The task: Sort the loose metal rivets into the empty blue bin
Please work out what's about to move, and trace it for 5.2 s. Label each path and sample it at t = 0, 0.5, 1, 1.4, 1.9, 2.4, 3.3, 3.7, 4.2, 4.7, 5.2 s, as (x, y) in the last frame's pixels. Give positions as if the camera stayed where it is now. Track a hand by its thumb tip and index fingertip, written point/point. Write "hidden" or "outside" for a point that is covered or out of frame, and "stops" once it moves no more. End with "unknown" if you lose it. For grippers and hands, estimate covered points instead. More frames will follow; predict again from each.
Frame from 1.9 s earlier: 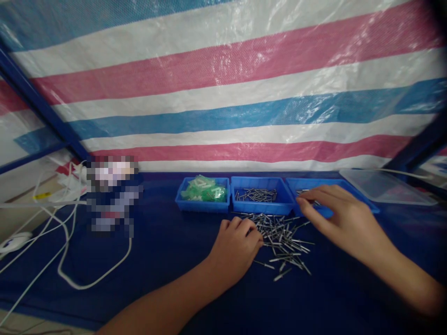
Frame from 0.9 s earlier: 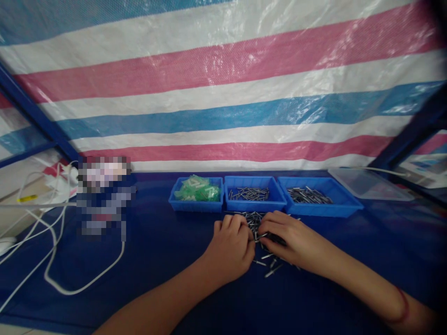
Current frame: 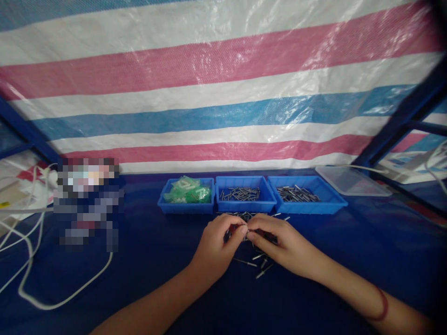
metal rivet: (247, 228) (247, 226) (291, 187) hidden hidden hidden hidden hidden hidden hidden hidden
metal rivet: (247, 262) (247, 262) (247, 262) (247, 262) (247, 236) (249, 230) (264, 211) hidden hidden hidden hidden
left hand: (244, 229)/(247, 231) (242, 227)/(246, 227) (244, 238)/(242, 226) (240, 271)/(239, 247) (244, 238)/(244, 241) (246, 230)/(248, 231) (243, 232)/(245, 224) (232, 257)/(227, 228) (237, 238)/(240, 236) (248, 232)/(247, 234) (250, 235)/(250, 236)
right hand: (249, 235)/(247, 240) (252, 231)/(250, 233) (293, 187)/(291, 191) (279, 205)/(275, 210) (254, 241)/(256, 249) (251, 237)/(250, 245) (272, 210)/(271, 217) (299, 184)/(297, 180) (261, 222)/(260, 229) (254, 230)/(249, 230) (257, 229)/(250, 230)

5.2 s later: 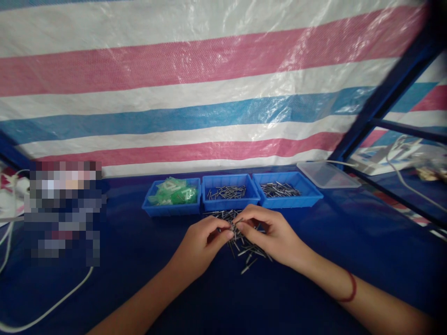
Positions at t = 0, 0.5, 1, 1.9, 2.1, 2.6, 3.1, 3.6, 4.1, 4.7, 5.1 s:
metal rivet: (234, 224) (231, 223) (266, 187) hidden hidden hidden hidden hidden hidden hidden hidden
metal rivet: hidden hidden hidden hidden hidden (233, 228) (233, 228) (244, 210) hidden hidden hidden
left hand: (232, 233)/(233, 235) (226, 228)/(226, 225) (213, 241)/(214, 235) (218, 234)/(222, 222) (226, 231)/(228, 219) (233, 231)/(233, 230) (230, 230)/(230, 229) (231, 233)/(231, 225) (249, 268)/(244, 266) (232, 231)/(235, 237) (235, 235)/(236, 239)
right hand: (239, 227)/(233, 228) (240, 224)/(238, 227) (270, 189)/(268, 187) (266, 214)/(264, 216) (259, 221)/(260, 225) (240, 237)/(235, 241) (235, 233)/(233, 239) (251, 210)/(250, 212) (277, 211)/(282, 217) (241, 235)/(241, 237) (242, 230)/(240, 234)

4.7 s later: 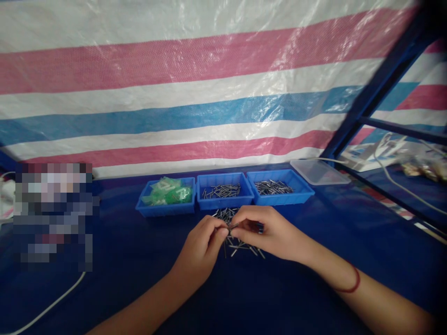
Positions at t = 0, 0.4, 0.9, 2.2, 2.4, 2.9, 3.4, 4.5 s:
pile of loose metal rivets: (235, 234) (235, 234) (235, 234) (235, 234) (235, 234) (236, 230) (233, 222) (226, 228)
left hand: (225, 229)/(228, 235) (229, 233)/(230, 237) (223, 228)/(224, 228) (230, 247)/(228, 249) (223, 240)/(221, 242) (229, 237)/(221, 219) (233, 245)/(228, 216) (211, 214)/(212, 216)
right hand: (233, 233)/(234, 234) (234, 228)/(233, 232) (236, 228)/(231, 230) (244, 215)/(244, 224) (244, 225)/(245, 229) (261, 249)/(252, 213) (259, 228)/(250, 227) (213, 222)/(212, 225)

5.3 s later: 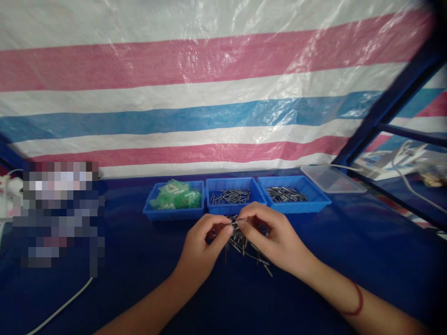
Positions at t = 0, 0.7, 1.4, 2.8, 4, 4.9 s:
metal rivet: hidden hidden (233, 225) (300, 174) hidden hidden
left hand: (230, 229)/(232, 224) (232, 240)/(233, 239) (230, 230)/(233, 234) (222, 228)/(223, 227) (231, 236)/(230, 240) (229, 234)/(230, 236)
right hand: (242, 220)/(241, 224) (260, 204)/(256, 206) (239, 230)/(236, 231) (307, 177)/(307, 179) (234, 235)/(234, 237) (241, 229)/(236, 229)

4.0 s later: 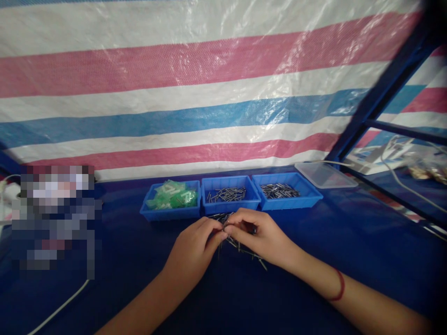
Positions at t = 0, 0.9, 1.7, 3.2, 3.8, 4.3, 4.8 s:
metal rivet: hidden hidden hidden (226, 225) (226, 225) (245, 201) hidden
left hand: (225, 233)/(225, 237) (223, 231)/(225, 233) (225, 235)/(226, 227) (225, 230)/(225, 225) (222, 226)/(224, 228) (224, 230)/(226, 223) (222, 240)/(223, 227)
right hand: (228, 231)/(228, 233) (234, 225)/(230, 226) (280, 182)/(280, 180) (227, 233)/(225, 237) (230, 233)/(225, 236) (252, 200)/(250, 207) (267, 184)/(265, 181)

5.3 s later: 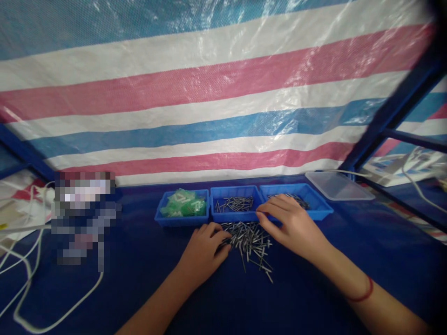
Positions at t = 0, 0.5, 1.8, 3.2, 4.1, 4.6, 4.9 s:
metal rivet: hidden hidden (236, 234) (238, 237) (258, 199) hidden hidden
left hand: (228, 247)/(233, 240) (227, 242)/(233, 240) (232, 247)/(238, 242) (237, 244)/(239, 246) (226, 236)/(229, 231) (222, 243)/(223, 242) (228, 232)/(228, 236)
right hand: (260, 215)/(257, 217) (249, 237)/(247, 239) (242, 239)/(232, 236) (241, 238)/(238, 240) (268, 206)/(264, 209) (263, 208)/(263, 209) (241, 232)/(238, 231)

